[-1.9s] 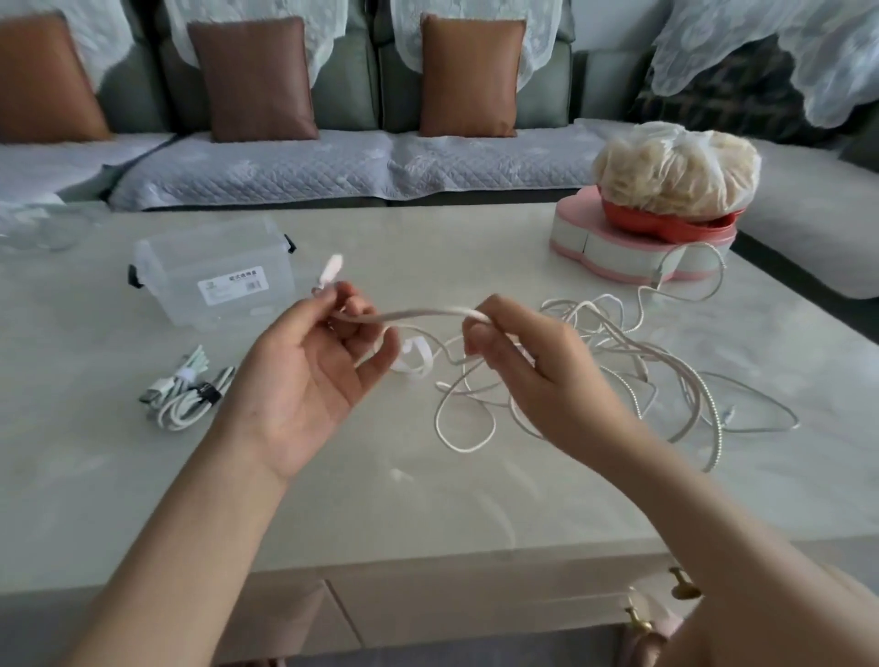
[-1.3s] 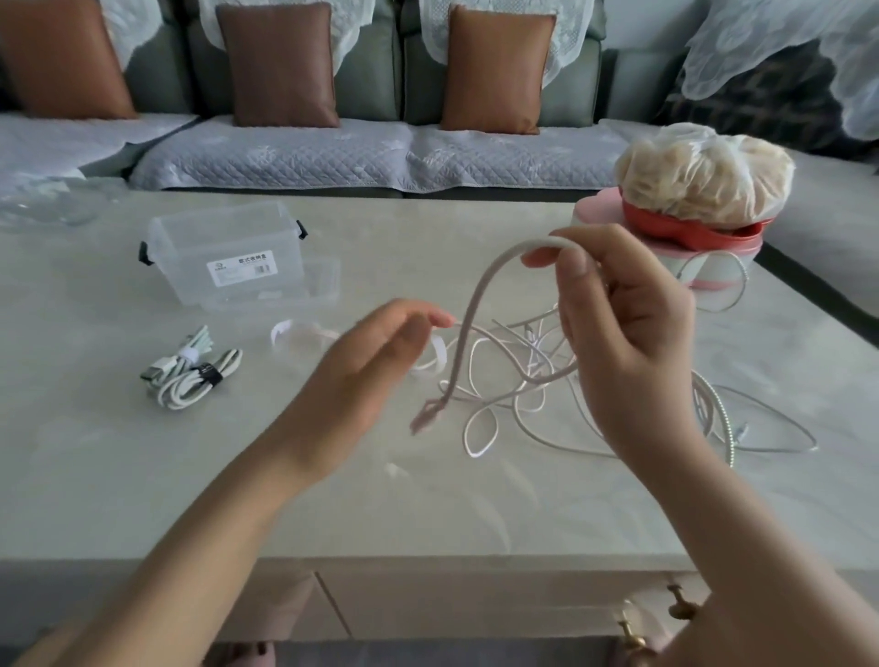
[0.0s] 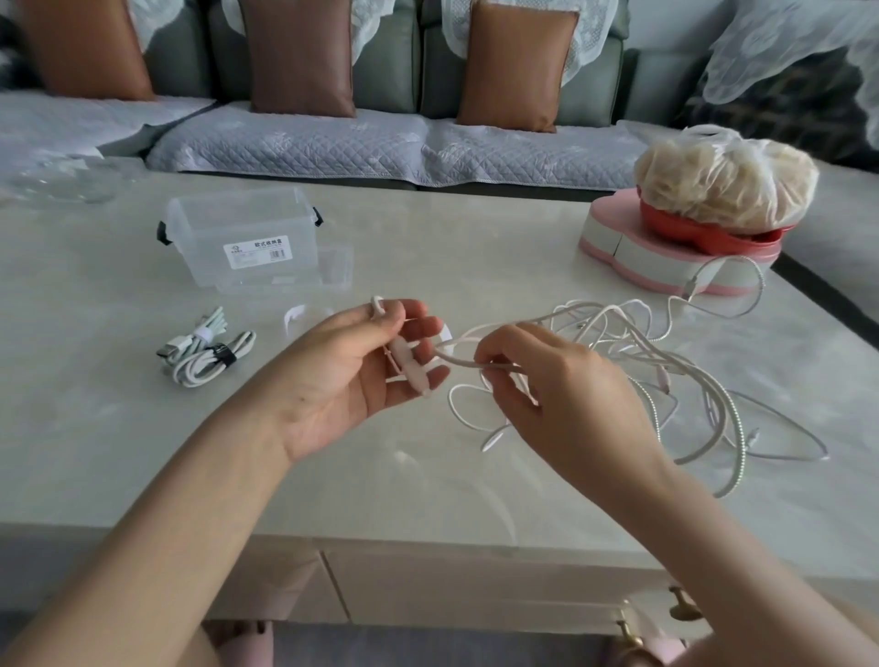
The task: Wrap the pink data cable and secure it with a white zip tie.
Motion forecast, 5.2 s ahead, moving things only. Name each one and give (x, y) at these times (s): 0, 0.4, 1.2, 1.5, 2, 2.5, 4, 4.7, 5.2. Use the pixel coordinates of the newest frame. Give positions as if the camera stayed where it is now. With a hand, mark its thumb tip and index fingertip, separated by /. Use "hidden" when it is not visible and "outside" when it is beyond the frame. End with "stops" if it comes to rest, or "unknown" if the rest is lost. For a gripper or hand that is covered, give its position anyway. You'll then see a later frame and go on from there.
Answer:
pink data cable: (460, 362) (409, 412) (437, 381) (418, 394) (472, 366) (481, 341) (478, 410) (484, 433) (442, 380)
left hand: (413, 313)/(433, 317) (383, 278)/(424, 248) (396, 296)/(419, 274) (406, 310)/(395, 227) (475, 342)/(509, 320) (476, 325)/(534, 376) (453, 292)/(541, 318) (479, 302)/(554, 298) (406, 253)/(485, 217)
right hand: (492, 371)/(483, 364) (448, 445)/(415, 414) (487, 370)/(508, 380) (491, 402)/(453, 390) (503, 340)/(494, 340) (513, 318)/(495, 308) (477, 320)/(466, 358) (494, 349)/(496, 413) (447, 363)/(454, 408)

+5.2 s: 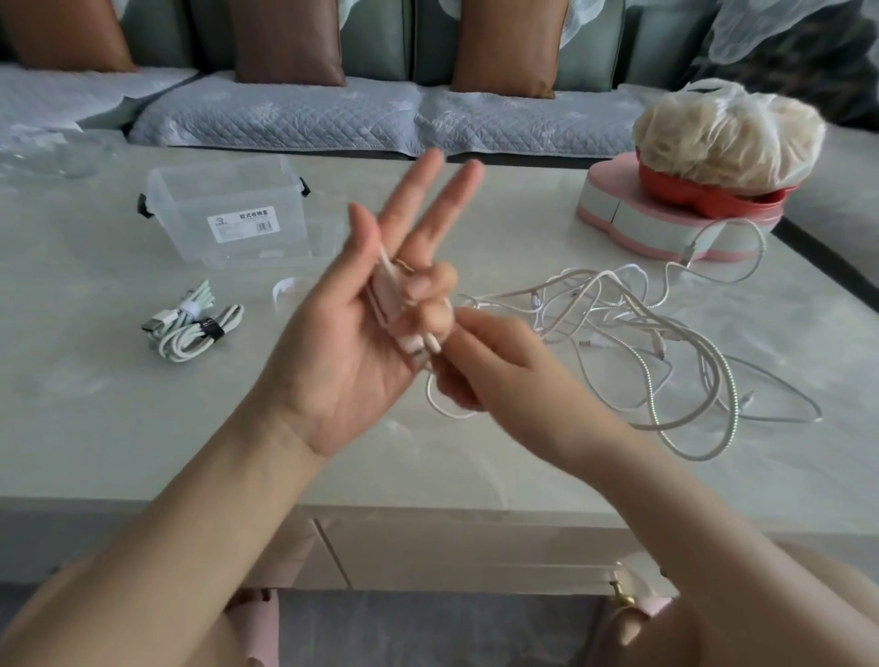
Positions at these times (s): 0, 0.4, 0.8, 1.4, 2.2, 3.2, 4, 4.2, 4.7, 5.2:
pink data cable: (429, 342) (406, 343) (372, 345) (366, 279) (442, 334) (468, 335) (493, 345) (481, 342) (480, 368) (442, 301)
left hand: (384, 205)/(470, 168) (347, 213)/(427, 160) (318, 198)/(383, 156) (426, 274)/(399, 171) (484, 352)/(507, 323) (493, 345)/(501, 426) (447, 252)/(517, 286) (438, 255)/(497, 286) (467, 286)/(530, 333) (409, 224)/(481, 225)
right hand: (435, 327)/(442, 372) (419, 406)/(419, 402) (446, 368)/(422, 356) (433, 374)/(407, 366) (470, 378)/(495, 348) (478, 328)/(473, 335) (483, 251)/(457, 254) (483, 256)/(446, 274) (484, 293)/(462, 315) (488, 352)/(476, 323)

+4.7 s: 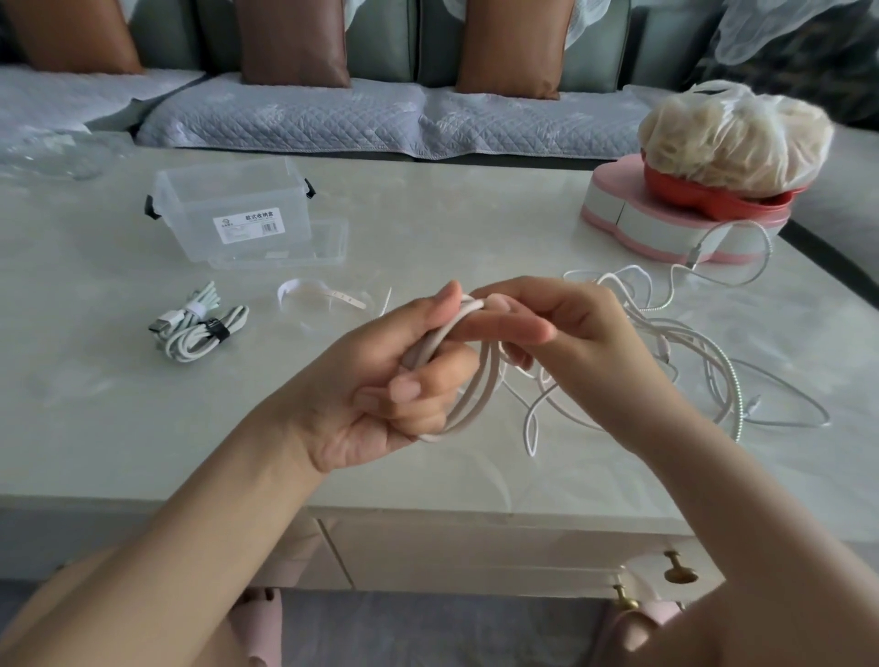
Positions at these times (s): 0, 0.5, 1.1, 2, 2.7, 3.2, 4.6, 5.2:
pink data cable: (483, 371) (446, 304) (400, 300) (415, 302) (461, 353) (461, 356) (438, 294) (361, 278)
left hand: (471, 290)/(533, 337) (413, 228)/(485, 229) (327, 197)/(384, 172) (398, 216)/(444, 184) (483, 279)/(528, 258) (478, 282)/(521, 369) (395, 208)/(418, 245) (301, 200)/(319, 190)
right hand: (487, 297)/(466, 319) (491, 355)/(479, 326) (492, 300)/(488, 296) (503, 336)/(435, 315) (508, 306)/(482, 296) (501, 317)/(478, 299) (488, 360)/(476, 361) (591, 289)/(591, 295)

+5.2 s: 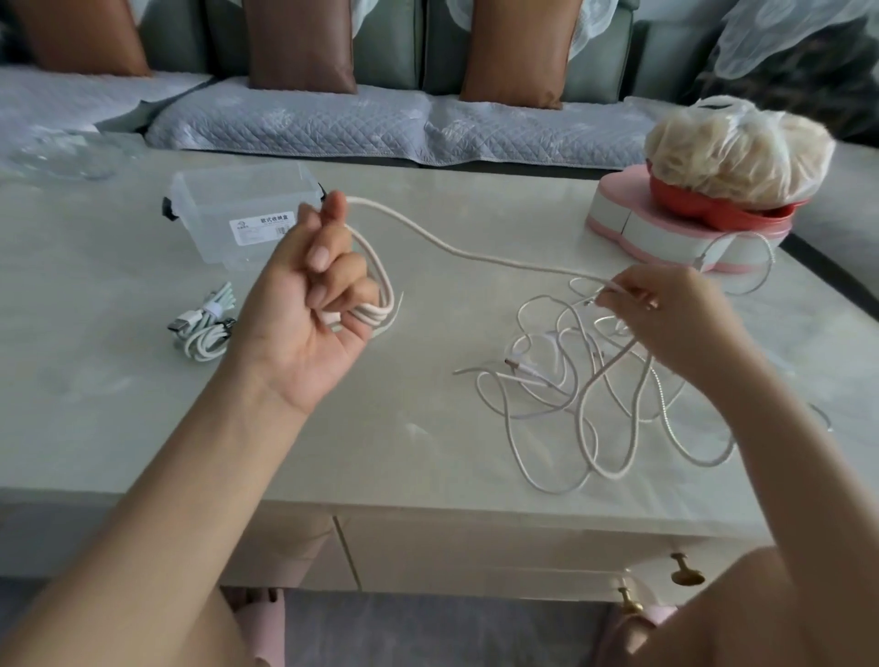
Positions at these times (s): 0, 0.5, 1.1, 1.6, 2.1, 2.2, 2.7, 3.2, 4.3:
pink data cable: (383, 282) (391, 273) (426, 289) (511, 357) (484, 346) (488, 350) (482, 339) (425, 310) (452, 272)
left hand: (333, 206)/(351, 197) (368, 195)/(421, 169) (447, 226)/(504, 216) (510, 297)/(581, 339) (509, 287)/(611, 309) (506, 291)/(608, 311) (488, 247)/(560, 240) (390, 198)/(467, 185) (491, 275)/(516, 301)
right hand: (603, 296)/(603, 302) (579, 274)/(569, 261) (501, 322)/(497, 284) (546, 295)/(500, 282) (535, 322)/(519, 349) (517, 376)/(489, 409) (507, 345)/(506, 372) (483, 370)/(467, 360) (533, 326)/(477, 317)

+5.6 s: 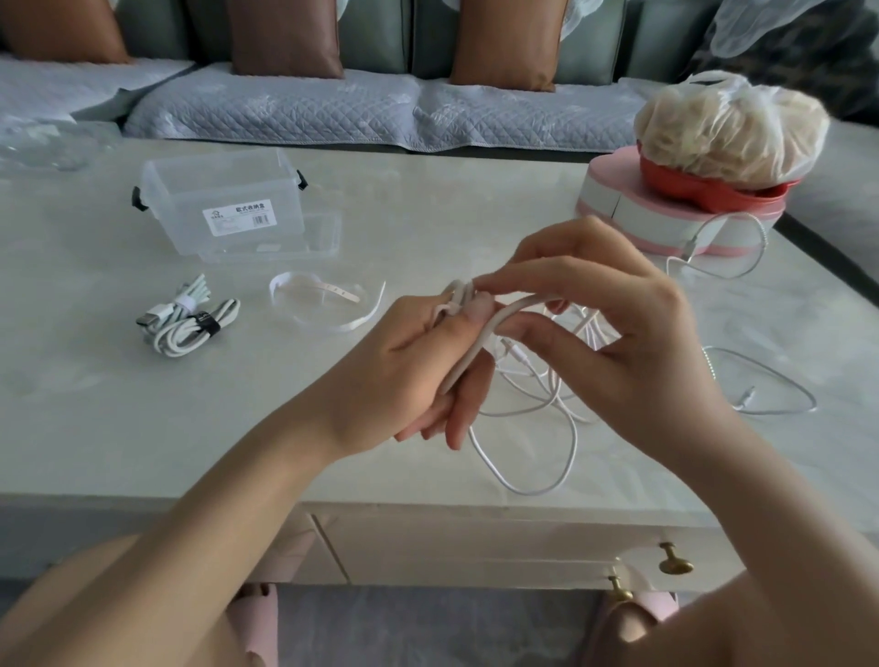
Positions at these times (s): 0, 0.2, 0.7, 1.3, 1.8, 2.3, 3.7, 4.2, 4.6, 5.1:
pink data cable: (467, 316) (473, 326) (468, 340) (454, 302) (393, 321) (387, 301) (468, 313) (421, 355) (436, 281) (354, 282)
left hand: (487, 283)/(496, 394) (520, 309)/(493, 448) (514, 356)/(544, 408) (407, 219)/(506, 252) (371, 195)/(425, 182) (381, 206)/(396, 191) (509, 311)/(483, 412) (474, 293)/(488, 400) (423, 241)/(454, 333) (322, 182)/(382, 167)
right hand: (499, 309)/(485, 281) (498, 319)/(486, 308) (492, 309)/(475, 304) (473, 328)/(459, 326) (435, 379)/(416, 361) (482, 370)/(455, 344) (501, 300)/(501, 303) (532, 265)/(497, 257) (489, 262)/(463, 240) (448, 311)/(438, 284)

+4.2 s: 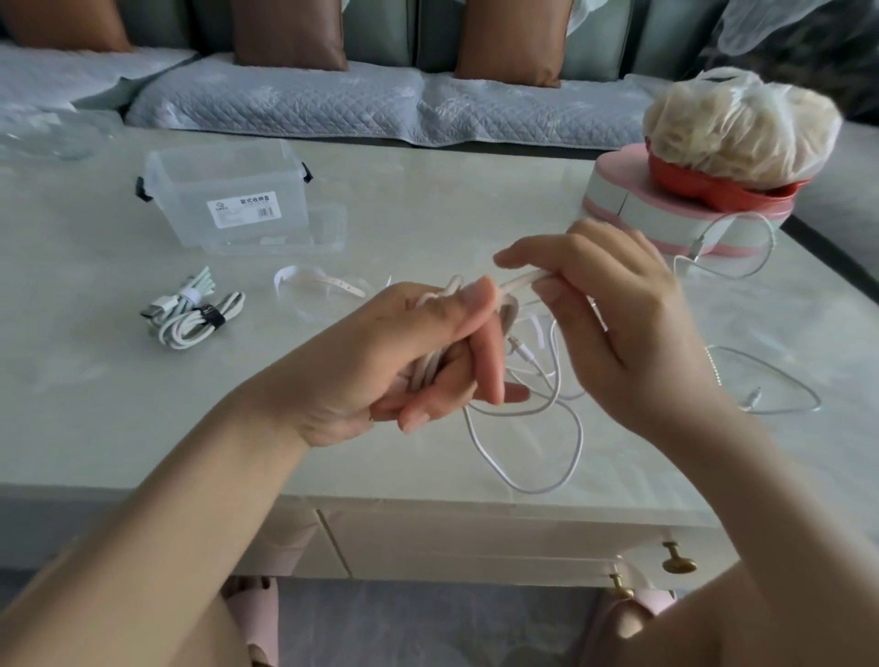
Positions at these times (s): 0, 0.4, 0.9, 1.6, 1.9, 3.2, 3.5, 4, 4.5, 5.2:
pink data cable: (433, 351) (448, 276) (364, 276) (363, 265) (351, 271) (461, 352) (487, 348) (458, 354) (475, 333) (486, 348)
left hand: (490, 289)/(501, 397) (438, 234)/(471, 329) (335, 173)/(398, 158) (370, 187)/(416, 214) (284, 173)/(369, 172) (443, 266)/(521, 427) (566, 371)/(576, 383) (520, 321)/(571, 407) (451, 235)/(482, 359) (441, 232)/(431, 325)
right hand: (545, 261)/(509, 253) (502, 257)/(474, 234) (458, 307)/(448, 279) (460, 352)/(433, 348) (448, 404)/(424, 403) (540, 297)/(516, 295) (537, 305)/(526, 303) (561, 277)/(519, 287) (487, 307)/(477, 350) (466, 339)/(478, 374)

